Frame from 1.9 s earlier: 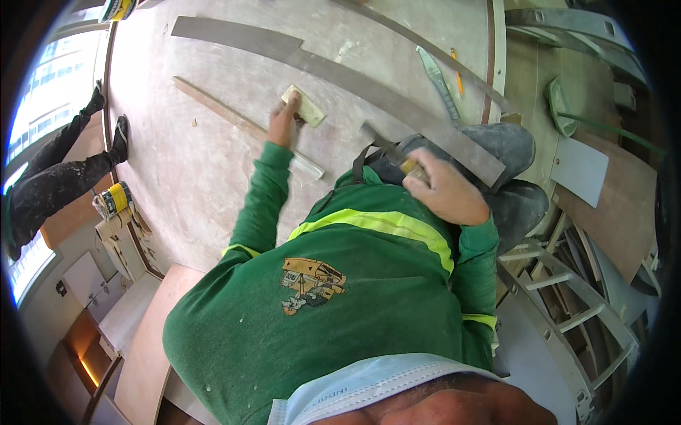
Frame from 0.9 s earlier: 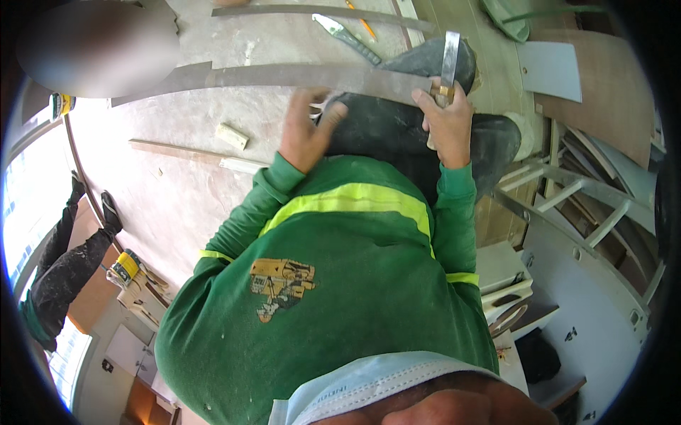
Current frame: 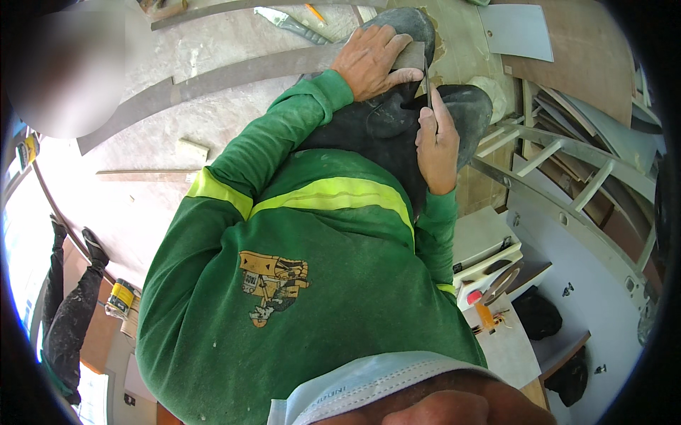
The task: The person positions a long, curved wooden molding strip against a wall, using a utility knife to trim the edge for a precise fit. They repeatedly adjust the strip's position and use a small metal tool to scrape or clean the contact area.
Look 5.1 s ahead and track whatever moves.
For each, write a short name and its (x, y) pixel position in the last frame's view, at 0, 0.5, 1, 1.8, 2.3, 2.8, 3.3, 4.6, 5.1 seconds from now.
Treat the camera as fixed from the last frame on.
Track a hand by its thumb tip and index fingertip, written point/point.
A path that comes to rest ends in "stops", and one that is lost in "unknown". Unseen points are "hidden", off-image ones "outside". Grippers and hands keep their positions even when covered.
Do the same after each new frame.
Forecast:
long notched gray-brown laminate strip: (234, 74) (233, 72) (232, 67) (242, 58) (242, 61) (244, 61) (242, 58) (245, 65) (301, 10)
flat metal file with wooden handle: (429, 90) (427, 84) (428, 79) (470, 77) (479, 70) (476, 91) (472, 84) (457, 95) (462, 74)
left hand: (419, 76)/(408, 38) (417, 77)/(408, 39) (417, 82)/(411, 44) (452, 62)/(443, 6) (455, 65)/(444, 7) (443, 63)/(433, 18) (440, 60)/(428, 17) (422, 48)/(409, 19) (413, 31)/outside
right hand: (428, 111)/(431, 92) (429, 104)/(430, 87) (428, 93)/(428, 75) (476, 68)/(459, 66) (489, 62)/(469, 49) (483, 82)/(472, 75) (479, 79)/(465, 70) (473, 84)/(460, 73) (461, 74)/(444, 69)

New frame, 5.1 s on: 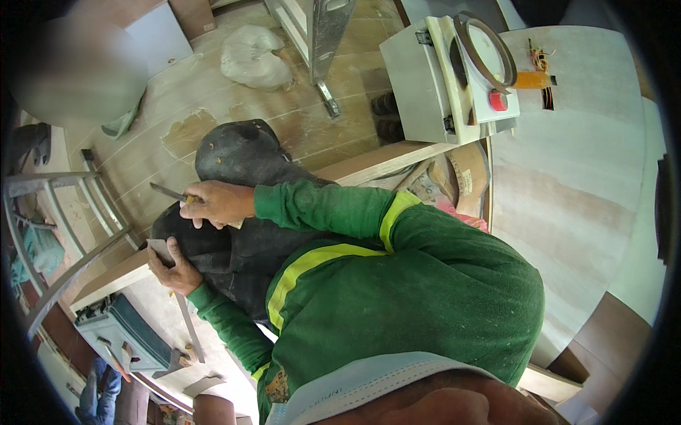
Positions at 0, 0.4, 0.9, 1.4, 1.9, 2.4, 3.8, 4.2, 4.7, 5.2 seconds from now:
long notched gray-brown laminate strip: (183, 308) (176, 304) (179, 301) (211, 331) (214, 326) (217, 329) (216, 307) (217, 307) (217, 306) (211, 305)
flat metal file with wooden handle: (186, 199) (183, 201) (186, 211) (188, 188) (184, 182) (166, 219) (174, 208) (175, 209) (172, 167) (206, 104)
left hand: (170, 239)/(149, 244) (167, 237)/(149, 243) (170, 236)/(152, 241) (184, 221)/(153, 226) (202, 308)/(184, 333) (247, 344)/(252, 333) (240, 350)/(241, 347) (241, 348)/(241, 346) (242, 364)/(238, 355) (225, 343)/(220, 335)
right hand: (184, 214)/(189, 213) (180, 217)/(186, 216) (185, 228)/(195, 224) (179, 191)/(184, 191) (167, 184)/(174, 180) (164, 239)/(161, 220) (173, 227)/(164, 212) (173, 227)/(163, 212) (170, 186)/(166, 168) (193, 118)/(200, 107)

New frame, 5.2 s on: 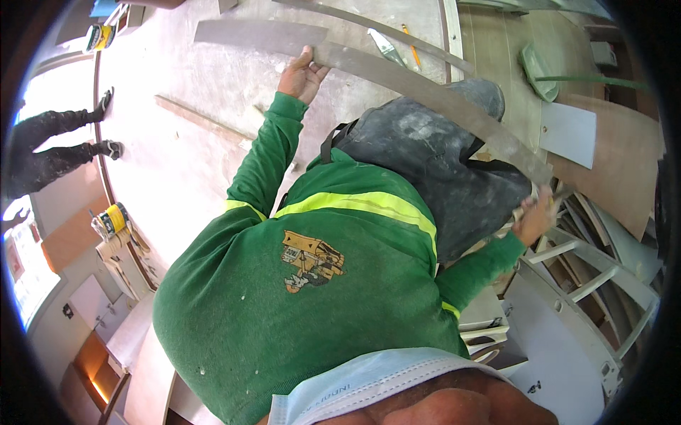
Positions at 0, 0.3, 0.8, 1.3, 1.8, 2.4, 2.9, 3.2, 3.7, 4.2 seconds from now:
long notched gray-brown laminate strip: (375, 69) (403, 107) (414, 135) (416, 139) (413, 138) (416, 136) (418, 137) (417, 137) (417, 141) (414, 142)
flat metal file with wooden handle: (546, 202) (546, 189) (438, 137) (429, 133) (427, 130) (440, 139) (431, 131) (462, 116) (445, 105) (440, 102)
left hand: (304, 49)/(315, 47) (354, 83)/(365, 83) (388, 109)/(396, 107) (390, 111)/(394, 112) (391, 111)/(395, 113) (390, 111)/(397, 108) (392, 111)/(399, 108) (393, 112)/(399, 108) (391, 115)/(401, 111) (388, 115)/(389, 121)
right hand: (546, 191)/(544, 193) (543, 188)/(548, 166) (448, 148)/(438, 126) (439, 147)/(432, 123) (436, 141)/(429, 117) (448, 150)/(441, 127) (440, 141)/(434, 120) (467, 131)/(465, 112) (458, 111)/(447, 96) (457, 104)/(440, 92)

